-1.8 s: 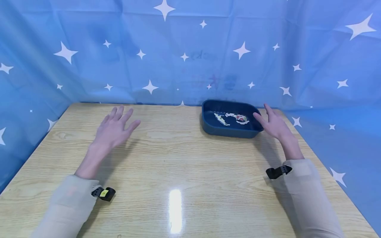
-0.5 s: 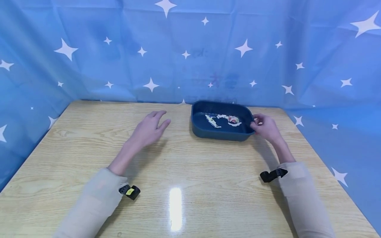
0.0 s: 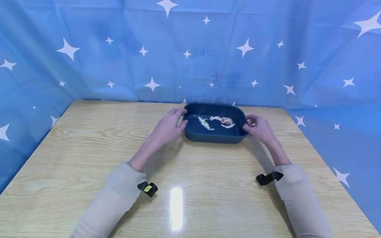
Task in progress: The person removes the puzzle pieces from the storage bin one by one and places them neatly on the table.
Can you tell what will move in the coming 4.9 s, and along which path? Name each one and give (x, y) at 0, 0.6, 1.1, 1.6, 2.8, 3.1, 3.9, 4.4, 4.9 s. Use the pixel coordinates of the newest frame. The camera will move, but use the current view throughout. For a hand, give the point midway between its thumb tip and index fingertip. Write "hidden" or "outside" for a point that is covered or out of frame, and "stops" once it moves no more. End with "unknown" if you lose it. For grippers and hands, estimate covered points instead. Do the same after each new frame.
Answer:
dark blue storage bin: (215, 123) (206, 125) stops
large white, yellow and blue puzzle piece: (205, 123) (205, 123) (198, 128) (199, 130) (198, 107) (181, 99) (158, 119) (160, 122) (160, 122)
left hand: (192, 116) (202, 117) (201, 119) (201, 128) (198, 101) (182, 93) (159, 114) (160, 115) (161, 108)
right hand: (250, 122) (241, 123) stops

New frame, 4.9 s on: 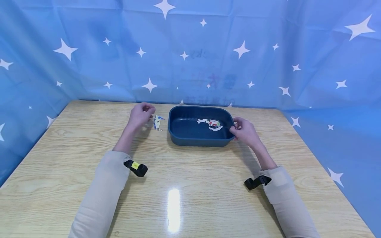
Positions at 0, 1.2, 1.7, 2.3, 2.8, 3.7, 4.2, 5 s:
small purple puzzle piece: (204, 120) (204, 120) (204, 120) (203, 121) (198, 119) (187, 114) (159, 113) (151, 122)
small pale green puzzle piece: (199, 121) (199, 121) (200, 124) (202, 129) (198, 138) stops
left hand: (158, 109) (206, 113) (207, 119) (208, 126) (207, 125) (192, 114) (163, 114) (154, 121)

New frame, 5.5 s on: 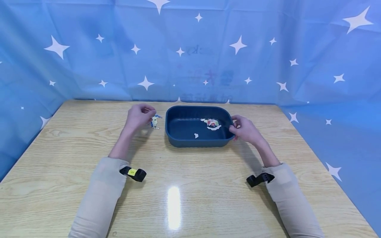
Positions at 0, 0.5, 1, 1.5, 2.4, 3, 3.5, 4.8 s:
small pale green puzzle piece: (196, 136) (196, 136) (196, 136) hidden hidden (189, 118) (165, 110) (140, 121)
left hand: (159, 111) (184, 114) (201, 126) (204, 134) (207, 127) (196, 117) (171, 111) (144, 121)

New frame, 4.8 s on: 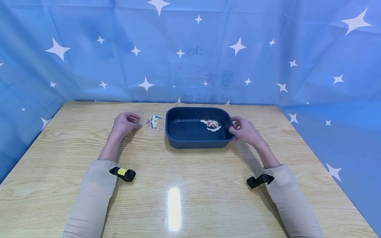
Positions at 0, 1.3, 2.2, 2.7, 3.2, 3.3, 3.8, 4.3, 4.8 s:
long curved purple puzzle piece: (214, 130) (214, 130) (217, 129) (216, 132) (215, 139) (215, 137) (212, 125) (195, 114) (165, 108)
left hand: (145, 122) (195, 117) (220, 126) (219, 132) (214, 137) (215, 136) (213, 125) (197, 110) (167, 103)

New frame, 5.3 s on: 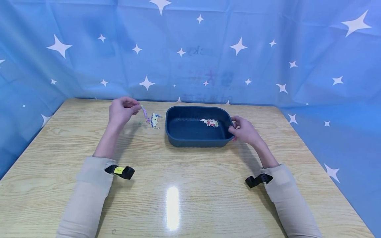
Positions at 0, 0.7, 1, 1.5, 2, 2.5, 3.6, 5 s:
long curved purple puzzle piece: (145, 112) (134, 123) stops
left hand: (144, 105) (138, 115) (139, 115) (138, 113) (158, 105) (189, 109) (208, 118) (203, 123)

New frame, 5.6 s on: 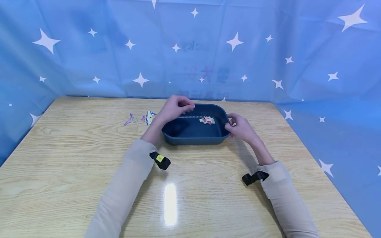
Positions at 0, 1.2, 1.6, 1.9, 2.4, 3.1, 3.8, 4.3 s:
tiny pale pink puzzle piece: (193, 106) (124, 119) stops
left hand: (198, 107) (129, 116) (126, 115) (127, 109) (156, 102) (200, 111) (209, 118) (207, 123)

